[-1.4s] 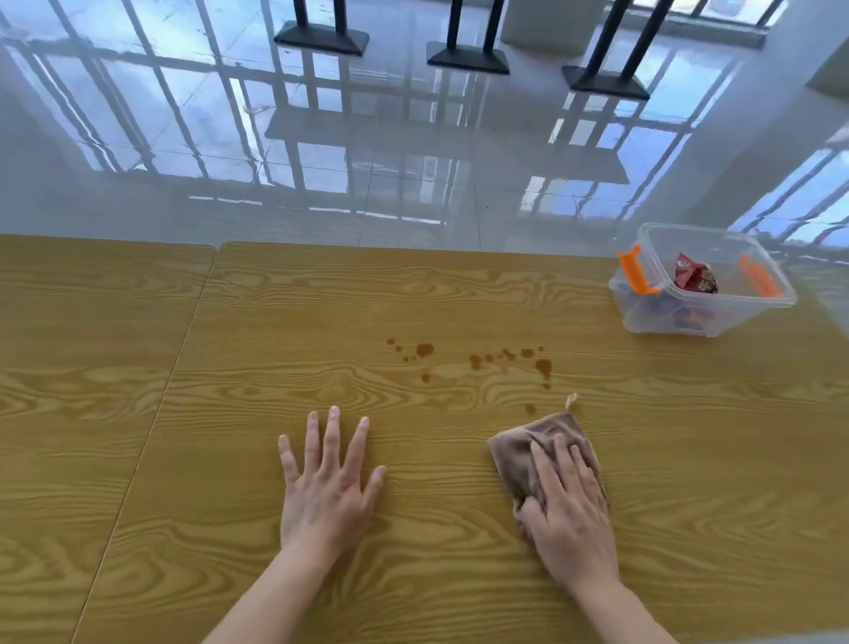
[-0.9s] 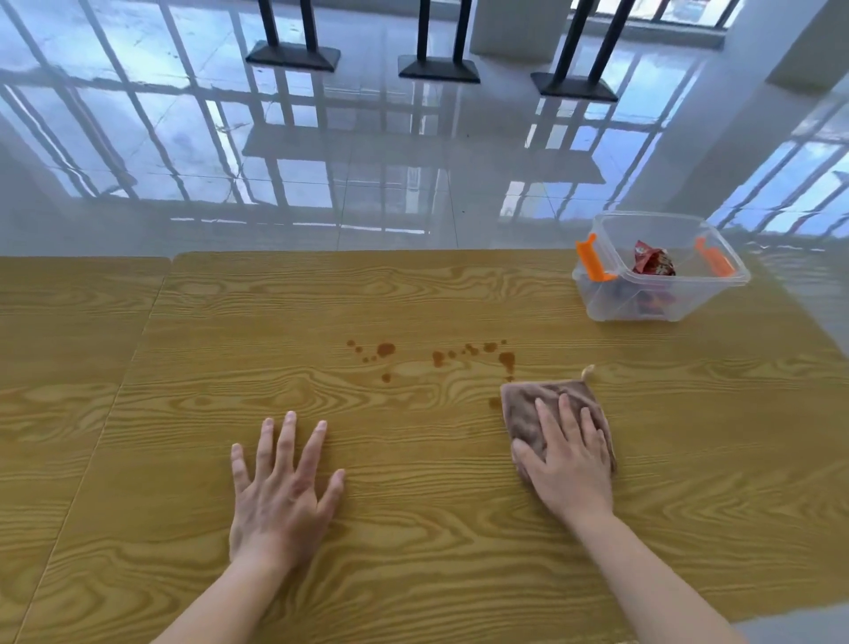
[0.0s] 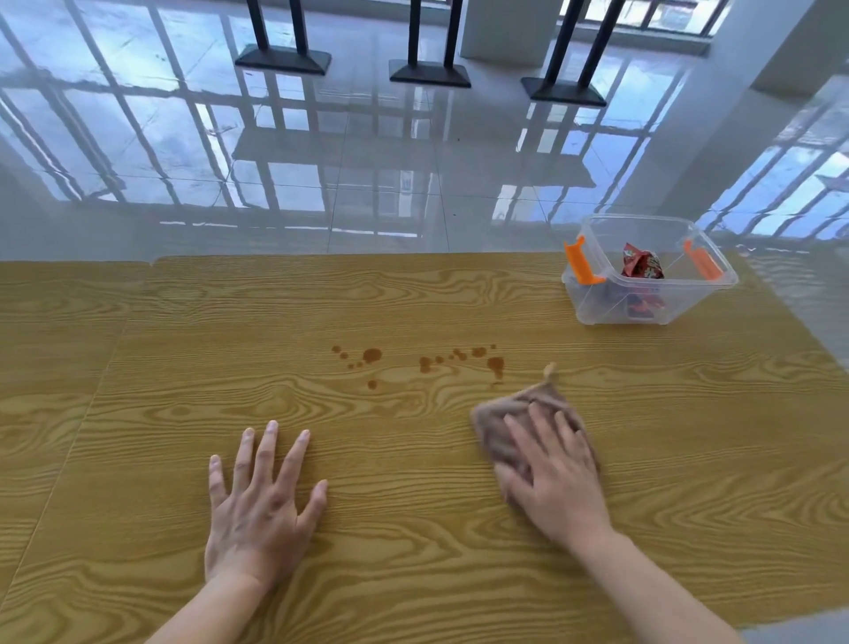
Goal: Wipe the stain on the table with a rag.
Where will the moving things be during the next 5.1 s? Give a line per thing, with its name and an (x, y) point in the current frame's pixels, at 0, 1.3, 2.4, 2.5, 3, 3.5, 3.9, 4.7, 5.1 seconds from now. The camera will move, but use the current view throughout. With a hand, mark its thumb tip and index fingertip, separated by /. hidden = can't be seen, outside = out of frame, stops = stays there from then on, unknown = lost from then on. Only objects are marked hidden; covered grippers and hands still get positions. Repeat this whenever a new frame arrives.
brown rag: (531, 436) (517, 350) (481, 362) (469, 407) (441, 376) (424, 383) (431, 354) (416, 396) (374, 379)
left hand: (321, 487)/(302, 439) (331, 477)/(313, 429) (338, 465)/(320, 418) (332, 469)/(316, 423) (323, 469)/(306, 424) (336, 468)/(319, 421) (332, 470)/(315, 422) (335, 474)/(310, 425) (332, 477)/(306, 430)
right hand: (502, 467)/(513, 416) (481, 361)/(497, 330) (446, 379)/(458, 340) (439, 446)/(444, 395) (412, 411)/(414, 365) (391, 417)/(396, 371) (393, 369)/(406, 333) (403, 445)/(396, 395) (356, 419)/(344, 377)

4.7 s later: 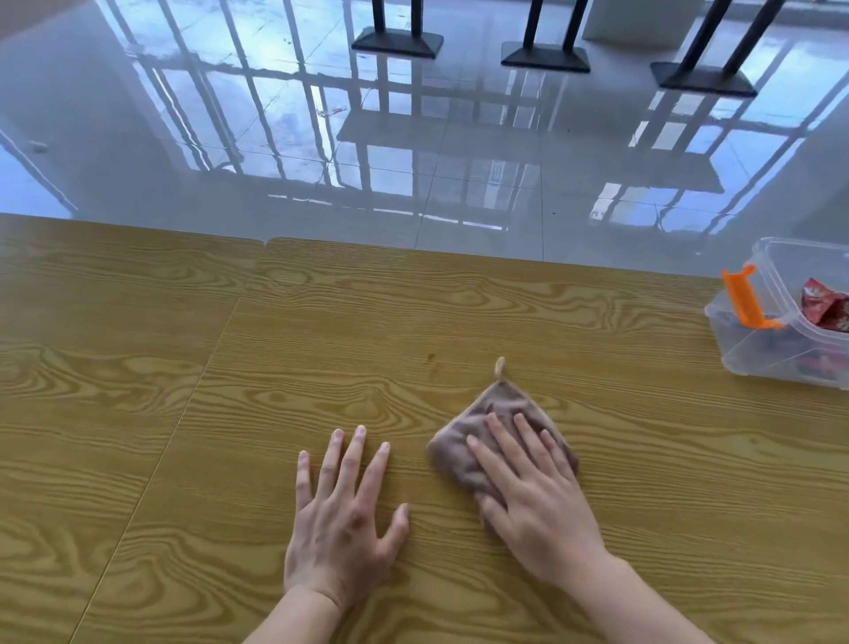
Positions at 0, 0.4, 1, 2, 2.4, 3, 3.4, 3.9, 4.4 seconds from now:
brown rag: (501, 441) (456, 414) (452, 425) (669, 517) (463, 493) (460, 444) (349, 467) (343, 459) (280, 388)
left hand: (404, 513)/(382, 451) (400, 515)/(378, 455) (379, 504)/(358, 446) (421, 494)/(398, 440) (378, 509)/(383, 453) (282, 512)/(284, 455) (309, 480)/(313, 411) (326, 505)/(320, 444) (265, 418)/(257, 377)
right hand: (482, 495)/(478, 435) (433, 457)/(424, 406) (433, 477)/(421, 427) (620, 525)/(647, 482) (404, 537)/(419, 482) (402, 462)/(432, 425) (341, 531)/(317, 471) (359, 491)/(351, 443) (291, 406)/(287, 369)

